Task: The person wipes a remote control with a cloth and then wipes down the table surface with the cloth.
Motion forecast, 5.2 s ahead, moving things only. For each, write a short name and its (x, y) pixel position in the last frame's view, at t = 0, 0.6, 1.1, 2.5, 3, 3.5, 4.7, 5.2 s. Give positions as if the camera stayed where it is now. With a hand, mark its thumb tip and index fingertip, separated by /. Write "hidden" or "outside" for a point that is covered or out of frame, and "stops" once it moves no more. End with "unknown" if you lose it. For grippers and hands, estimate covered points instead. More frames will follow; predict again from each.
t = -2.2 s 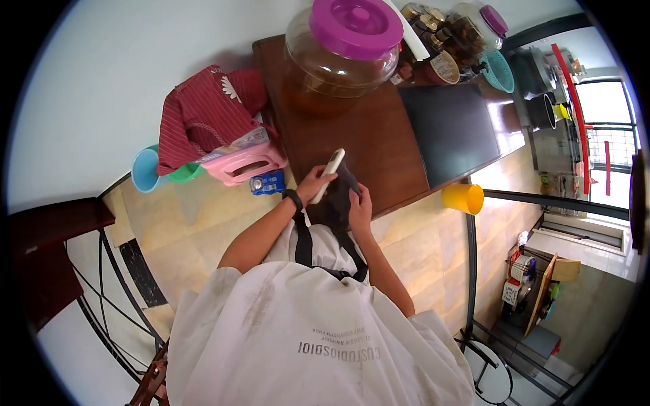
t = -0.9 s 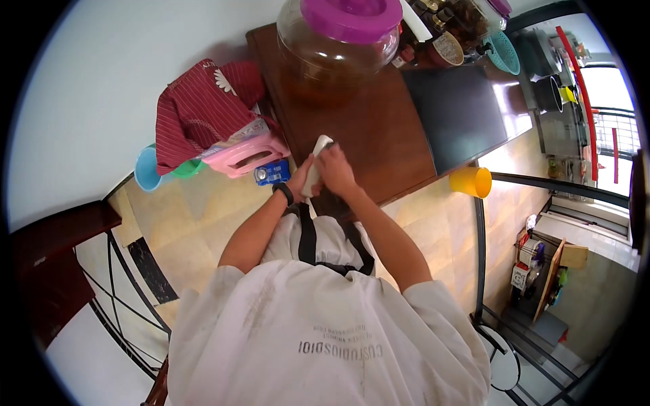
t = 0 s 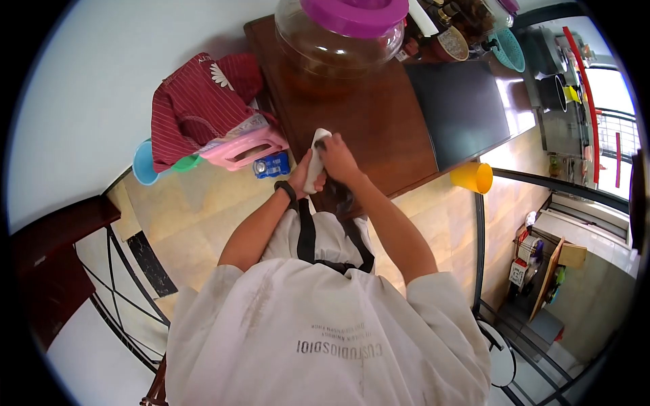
white remote control: (316, 160) (317, 160) (316, 163) (317, 164) (314, 169) (321, 161) (344, 158) (324, 163)
dark gray cloth: (338, 189) (337, 173) (334, 166) (337, 140) (334, 145) (350, 151) (364, 140) (351, 141)
left hand: (310, 149)/(325, 164) (311, 150)/(325, 164) (313, 149)/(324, 166) (313, 150)/(327, 169) (314, 149)/(327, 167) (315, 150)/(330, 165) (336, 167)/(340, 159) (316, 165)/(332, 166)
right hand: (319, 156)/(321, 144) (326, 135)/(330, 126) (323, 123)/(328, 118) (326, 164)/(329, 135) (321, 163)/(320, 141) (356, 142)/(357, 127) (369, 161)/(372, 135) (370, 158)/(363, 131)

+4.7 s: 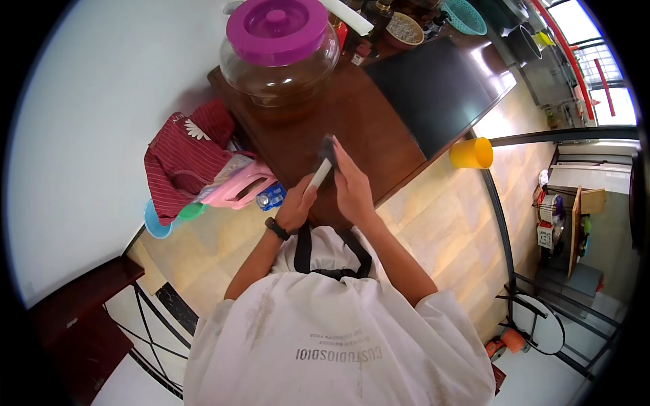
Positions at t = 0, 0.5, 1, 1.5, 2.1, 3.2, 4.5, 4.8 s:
white remote control: (320, 176) (301, 185) (313, 186) (313, 185) (307, 164) (302, 167) (286, 155) (281, 155)
dark gray cloth: (328, 154) (315, 160) (314, 166) (315, 159) (324, 154) (308, 164) (294, 200) (292, 203)
left hand: (313, 186)/(318, 177) (292, 189)/(311, 186) (303, 197)/(316, 182) (307, 196)/(319, 180) (297, 184)/(316, 170) (282, 172)/(304, 159) (278, 169)/(294, 155) (269, 163)/(289, 150)
right hand: (339, 173)/(334, 148) (337, 170)/(324, 147) (326, 163)/(335, 163) (331, 162)/(335, 166) (307, 173)/(320, 164) (304, 174)/(310, 149) (288, 200)/(293, 188) (290, 197)/(293, 185)

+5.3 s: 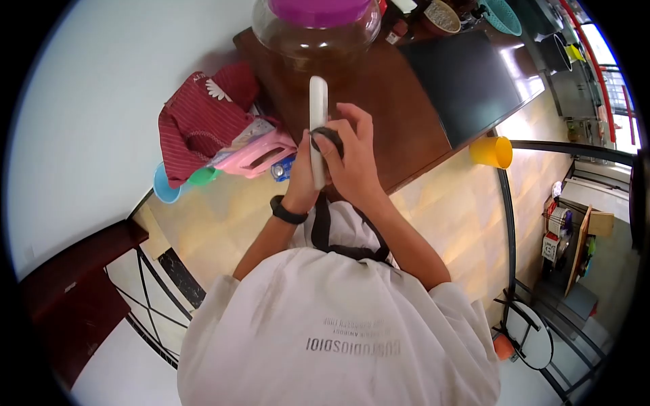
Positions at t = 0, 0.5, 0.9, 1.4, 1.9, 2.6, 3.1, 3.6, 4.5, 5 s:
white remote control: (318, 129) (309, 114) (309, 120) (291, 124) (304, 122) (315, 135) (303, 131) (283, 126) (283, 129) (294, 123)
dark gray cloth: (327, 141) (321, 168) (330, 178) (326, 187) (333, 149) (349, 137) (339, 174) (330, 162) (326, 190) (330, 170)
left hand: (304, 128)/(324, 116) (294, 122)/(312, 105) (296, 126)/(314, 111) (279, 125)/(302, 109) (283, 123)/(317, 100) (288, 131)/(320, 111) (287, 125)/(314, 119) (268, 126)/(294, 117) (269, 125)/(288, 116) (299, 130)/(291, 114)
right hand: (318, 151)/(325, 136) (312, 165)/(319, 151) (323, 177)/(331, 166) (318, 190)/(325, 179) (321, 152)/(330, 142) (346, 117)/(351, 116) (335, 174)/(343, 163) (319, 167)/(329, 160) (320, 190)/(327, 183) (318, 172)/(327, 162)

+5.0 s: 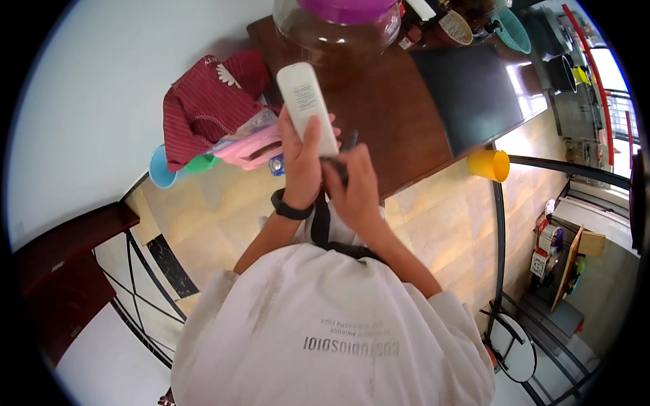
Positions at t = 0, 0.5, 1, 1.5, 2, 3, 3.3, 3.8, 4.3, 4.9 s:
white remote control: (309, 114) (332, 128) (331, 135) (315, 144) (311, 142) (314, 127) (324, 136) (327, 128) (326, 120) (326, 123)
dark gray cloth: (340, 164) (348, 149) (343, 154) (354, 160) (365, 153) (332, 174) (336, 173) (331, 162) (349, 154) (330, 148)
left hand: (313, 121)/(306, 105) (328, 124)/(324, 108) (311, 127)/(328, 116) (321, 140)/(313, 126) (306, 127)/(320, 137) (307, 118)/(321, 125) (322, 123)/(331, 132) (318, 116)/(342, 124) (310, 104)/(342, 104) (309, 110)/(338, 119)
right hand: (327, 166)/(337, 157) (340, 145)/(349, 138) (332, 155)/(343, 146) (363, 143)/(373, 142) (344, 181)/(348, 164) (347, 186)/(349, 174) (337, 172)/(340, 161) (334, 157)/(338, 151) (342, 154)/(348, 142) (327, 162)/(330, 154)

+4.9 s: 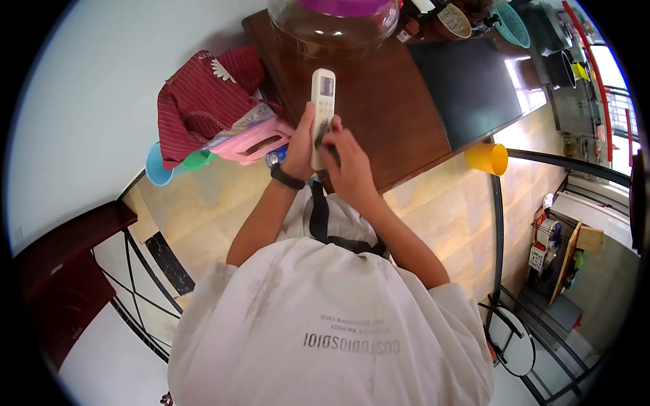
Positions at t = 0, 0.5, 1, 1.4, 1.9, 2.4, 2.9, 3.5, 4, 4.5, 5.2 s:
white remote control: (322, 117) (323, 115) (323, 114) (326, 118) (331, 123) (327, 124) (320, 119) (339, 129) (328, 131) (326, 129) (314, 124)
dark gray cloth: (327, 142) (331, 141) (324, 140) (326, 136) (344, 127) (341, 136) (330, 167) (352, 113) (362, 133) (344, 132) (339, 165)
left hand: (305, 104)/(334, 113) (299, 99)/(339, 105) (304, 98)/(354, 103) (307, 102)/(355, 109) (308, 107)/(348, 100) (306, 107)/(346, 96) (293, 104)/(333, 93) (317, 113)/(355, 111) (308, 112)/(345, 108) (307, 111)/(347, 103) (292, 108)/(328, 98)
right hand: (324, 157)/(326, 149) (324, 151)/(330, 142) (324, 145)/(330, 134) (322, 149)/(325, 139) (338, 140)/(343, 130) (333, 151)/(341, 141) (321, 181)/(326, 170) (346, 117)/(354, 112) (366, 121)/(365, 114) (341, 143)/(341, 123) (337, 178)/(334, 157)

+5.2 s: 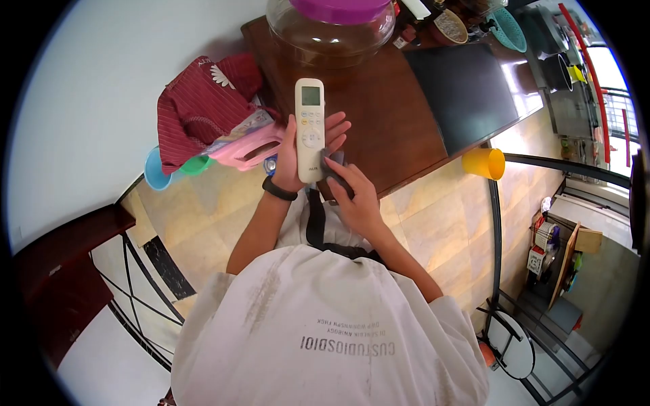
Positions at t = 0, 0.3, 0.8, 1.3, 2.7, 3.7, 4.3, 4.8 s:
white remote control: (311, 130) (294, 136) (290, 135) (316, 129) hidden hidden hidden hidden
dark gray cloth: (335, 171) (367, 177) (341, 173) (320, 158) (343, 169) (352, 163) (345, 186) (330, 138)
left hand: (289, 114)/(325, 104) (281, 126)/(300, 130) (297, 131)/(294, 129) (308, 132)/(326, 133) (246, 41)/(245, 38) (337, 192)/(345, 168) (336, 188)/(339, 175) (320, 143)/(319, 132)
right hand: (333, 183)/(331, 163) (373, 170)/(378, 154) (344, 169)/(351, 151) (327, 161)/(325, 149) (345, 160)/(353, 151) (352, 172)/(360, 156) (348, 187)/(351, 174) (335, 136)/(338, 125)

